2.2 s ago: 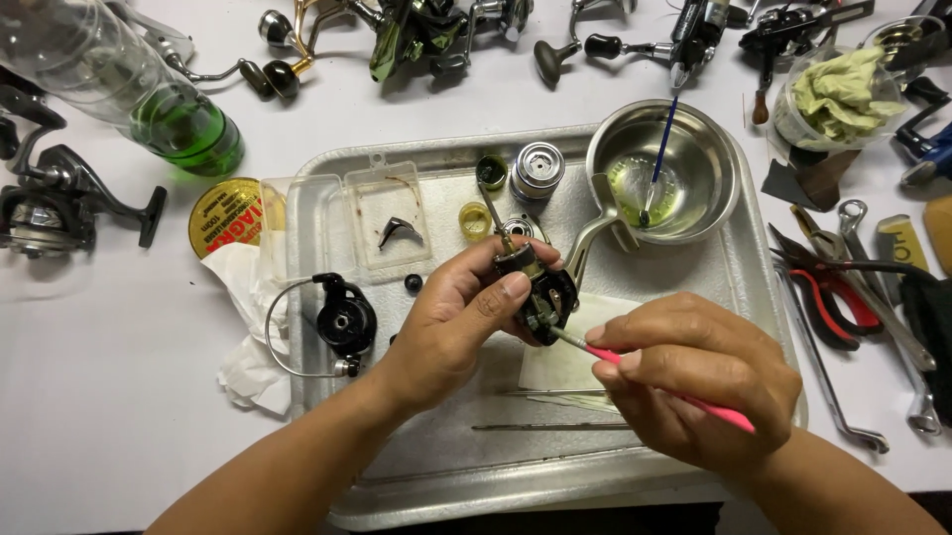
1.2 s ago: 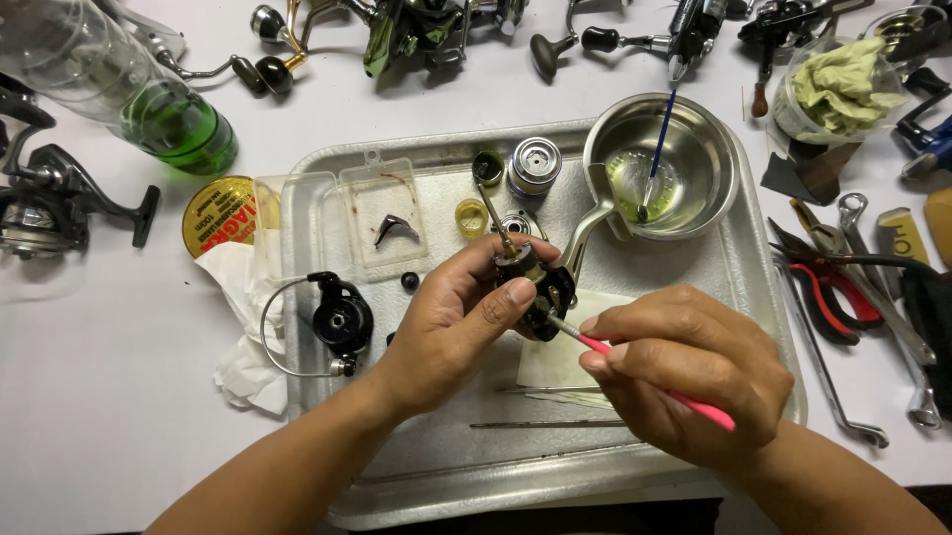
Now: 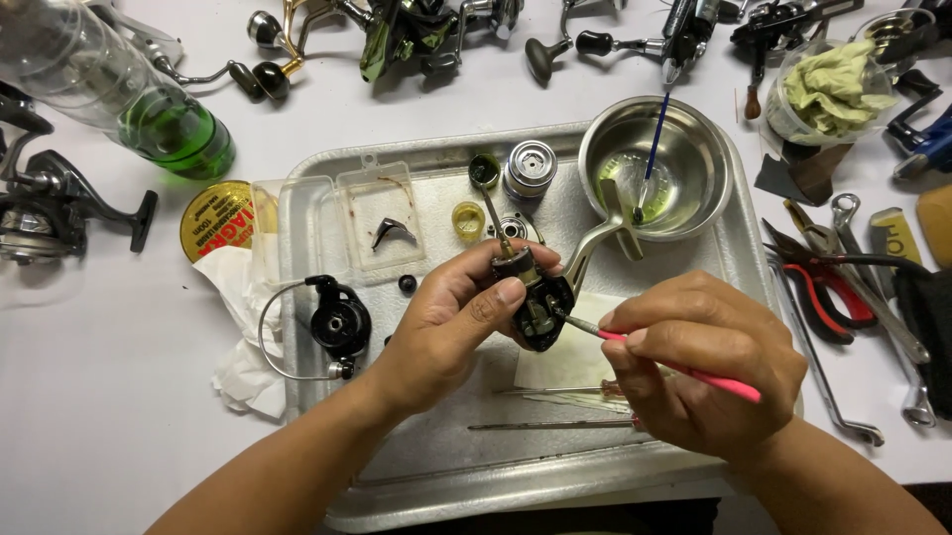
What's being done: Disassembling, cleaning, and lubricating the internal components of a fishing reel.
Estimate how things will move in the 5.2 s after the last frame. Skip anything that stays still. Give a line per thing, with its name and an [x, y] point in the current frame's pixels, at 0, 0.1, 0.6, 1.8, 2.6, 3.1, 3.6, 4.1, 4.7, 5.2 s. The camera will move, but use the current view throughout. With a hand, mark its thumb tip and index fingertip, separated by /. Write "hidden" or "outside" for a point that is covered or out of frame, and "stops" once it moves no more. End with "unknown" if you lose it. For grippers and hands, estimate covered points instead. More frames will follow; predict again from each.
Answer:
pink-handled brush: [654, 354] [658, 352] [682, 333] [662, 348] [657, 344] [666, 341] [658, 343] [644, 359] stops
right hand: [618, 344]/[641, 342] [618, 347]/[637, 341] [629, 328]/[650, 331] [610, 345]/[642, 339] [607, 331]/[639, 332] [617, 331]/[647, 333] [612, 334]/[639, 334] [608, 353]/[618, 350] stops

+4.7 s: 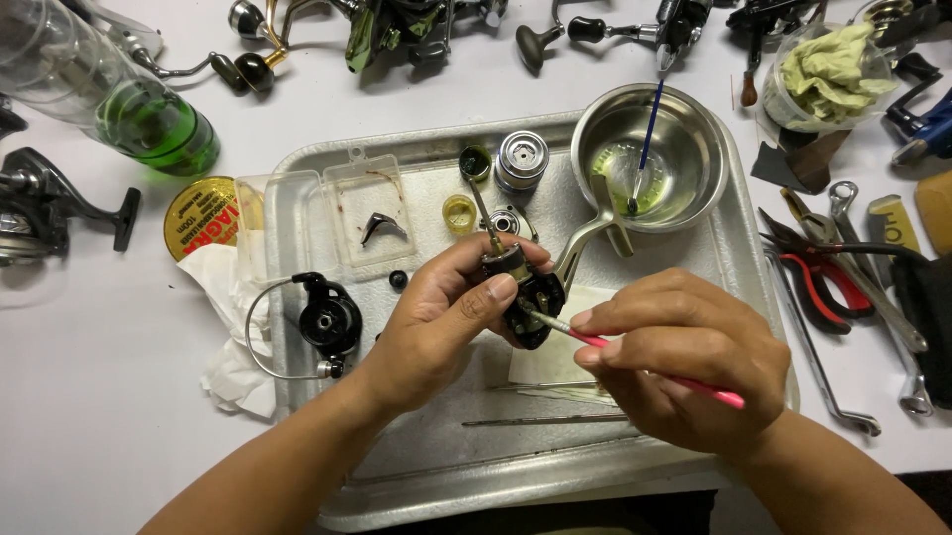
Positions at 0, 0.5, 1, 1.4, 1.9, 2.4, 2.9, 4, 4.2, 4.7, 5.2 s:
pink-handled brush: [634, 357] [636, 356] [634, 363] [643, 349] [648, 344] [641, 352] [670, 302] [648, 340] [648, 341] [651, 329] [733, 281]
right hand: [590, 354]/[613, 352] [592, 354]/[614, 349] [590, 358]/[609, 356] [599, 344]/[618, 342] [605, 340]/[618, 335] [600, 348]/[612, 341] [616, 297]/[658, 295] [596, 339]/[632, 333] [595, 339]/[632, 333] [604, 326]/[639, 320] [683, 281]/[732, 263]

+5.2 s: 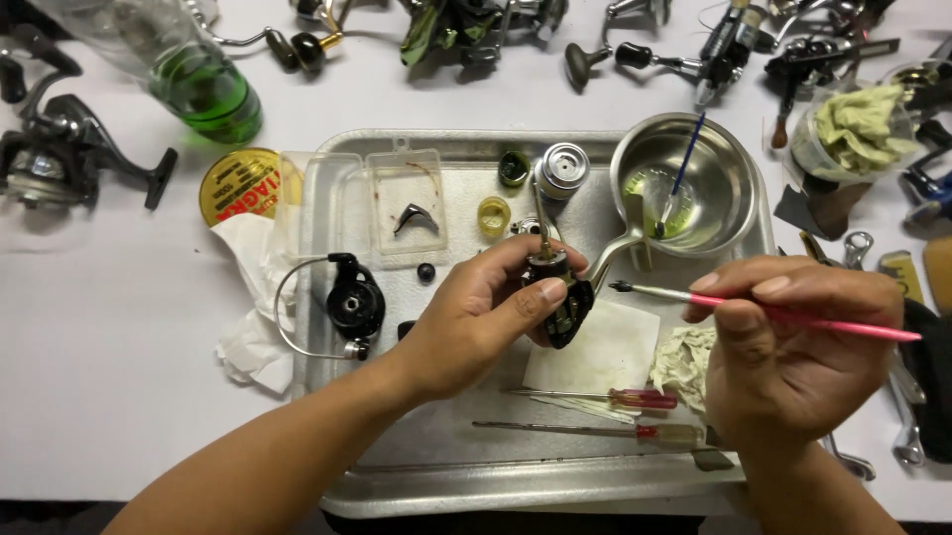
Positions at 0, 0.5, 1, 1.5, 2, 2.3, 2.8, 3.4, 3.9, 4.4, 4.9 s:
black reel body with silver foot: [565, 300] [513, 254] [344, 177] [324, 186] [331, 184] [355, 182] [420, 188] [501, 236] [502, 232] [527, 254] [519, 297]
pink-handled brush: [765, 311] [767, 288] [621, 137] [454, 119] [404, 135] [405, 137] [440, 149] stops
left hand: [560, 287]/[583, 268] [504, 251]/[529, 226] [317, 209]/[322, 161] [306, 220]/[310, 167] [315, 219]/[314, 159] [334, 216]/[327, 154] [378, 215]/[399, 155] [460, 240]/[500, 182] [464, 237]/[501, 193] [495, 262]/[525, 215] [485, 279]/[516, 248]
right hand: [732, 303]/[780, 291] [760, 296]/[780, 277] [584, 163]/[601, 123] [442, 153]/[437, 118] [450, 149]/[432, 139] [458, 145]/[439, 139] [545, 140]/[544, 122] [666, 289]/[679, 257] [668, 320]/[685, 303] [641, 344]/[645, 340] [625, 329]/[630, 327]

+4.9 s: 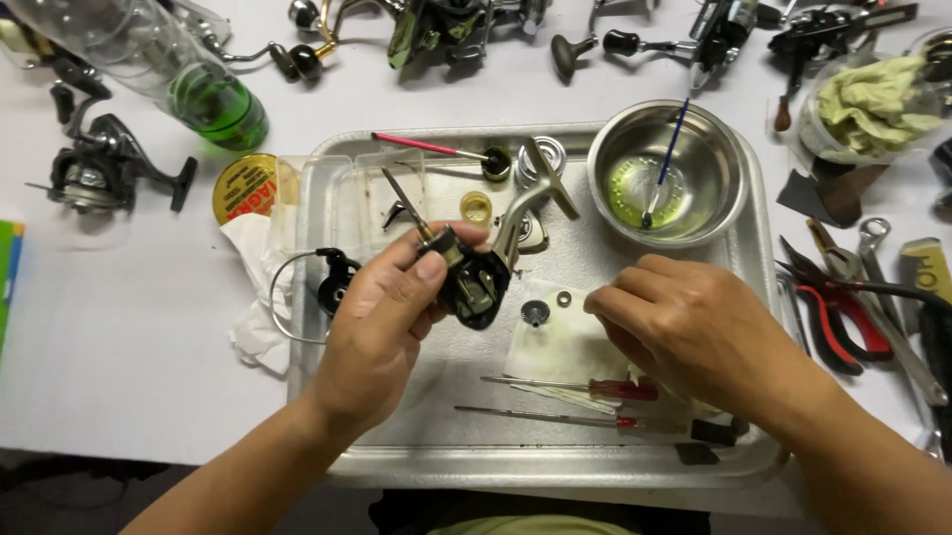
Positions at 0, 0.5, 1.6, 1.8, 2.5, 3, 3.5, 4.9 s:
black reel body with silver foot: [474, 281] [455, 346] [448, 416] [458, 419] [449, 390] [443, 383] [454, 387] [462, 386]
small ball bearing: [564, 299] [564, 299] [570, 299] [574, 298] [587, 296] [616, 292] [692, 277] hidden
left hand: [436, 263]/[477, 235] [423, 337]/[450, 309] [433, 434]/[421, 397] [448, 431]/[440, 395] [433, 391]/[428, 360] [425, 399]/[394, 350] [444, 427]/[408, 382] [220, 461]/[231, 460]
right hand: [604, 315]/[609, 313] [597, 324]/[593, 311] [572, 313]/[569, 293] [572, 314]/[576, 290] [582, 309]/[589, 286] [616, 297]/[621, 290] [683, 273]/[689, 273] [581, 454]/[595, 455]

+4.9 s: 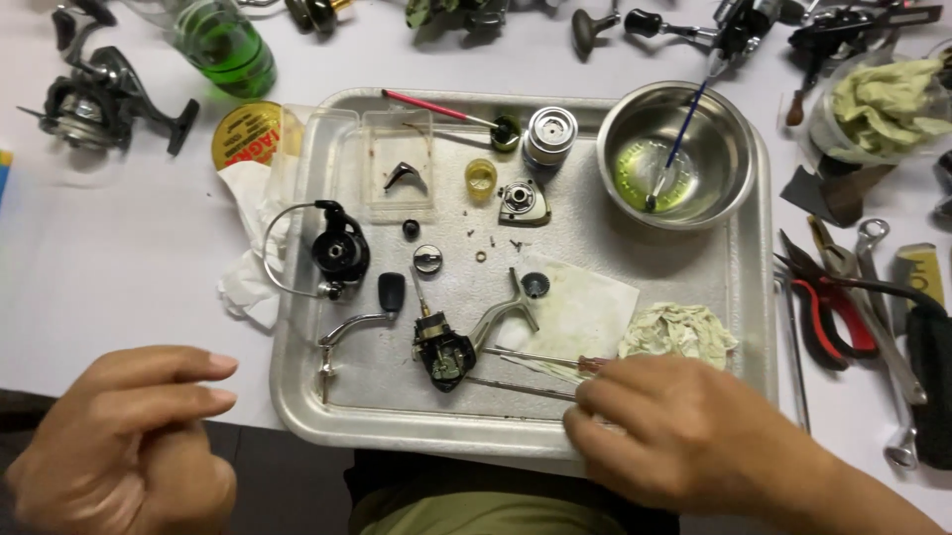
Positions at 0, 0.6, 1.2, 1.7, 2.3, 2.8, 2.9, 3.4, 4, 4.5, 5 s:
small ball bearing: hidden hidden [693, 335] [692, 347] [697, 333] [684, 336] [672, 333] [626, 347] [542, 270] [498, 215] [490, 216]
silver reel side cover: [521, 202] [521, 202] [540, 210] [558, 218] [604, 378] hidden hidden hidden [571, 366] stops
left hand: [205, 401]/[217, 401] [484, 261]/[507, 253] [521, 208]/[535, 219] [527, 208]/[558, 193] [577, 376]/[627, 345] [609, 377]/[605, 385] [610, 381]/[615, 381] [621, 362]/[627, 328] [535, 271]/[540, 255] [491, 227]/[503, 214] [485, 228]/[492, 216]
right hand: [572, 424]/[586, 426] [640, 395]/[645, 382] [689, 337]/[694, 328] [707, 349]/[682, 336] [713, 333]/[693, 320] [692, 331]/[685, 326] [682, 330]/[675, 322] [640, 349]/[637, 315] [560, 277]/[561, 252] [527, 148]/[516, 157] [473, 87]/[466, 81]

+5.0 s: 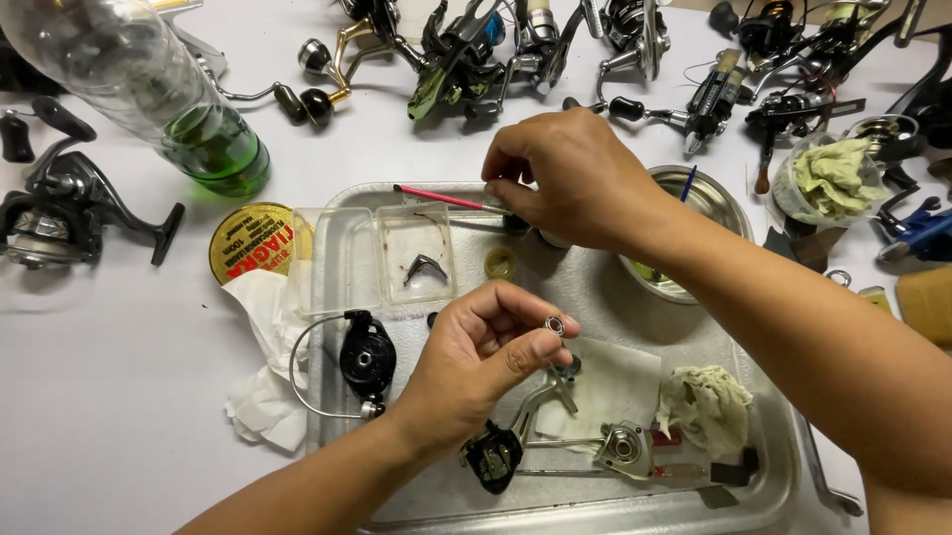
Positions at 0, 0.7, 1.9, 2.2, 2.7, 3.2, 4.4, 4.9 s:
pink-handled brush: [451, 199] [451, 199] [498, 141] [583, 156] [566, 197] [603, 173] [744, 340] [722, 382]
small ball bearing: [555, 325] [577, 369] [585, 365] [588, 374] [578, 374] [577, 366] [576, 346] [577, 351]
left hand: [555, 340]/[553, 323] [584, 389]/[562, 366] [587, 390]/[589, 357] [590, 391]/[588, 367] [593, 389]/[594, 373] [593, 386]/[593, 360] [576, 360]/[561, 340] [579, 364]/[565, 349]
right hand: [499, 186]/[492, 180] [486, 183]/[484, 180] [503, 143]/[488, 131] [573, 158]/[585, 156] [551, 205]/[552, 199] [598, 174]/[608, 168] [720, 348]/[780, 326] [684, 380]/[753, 370]

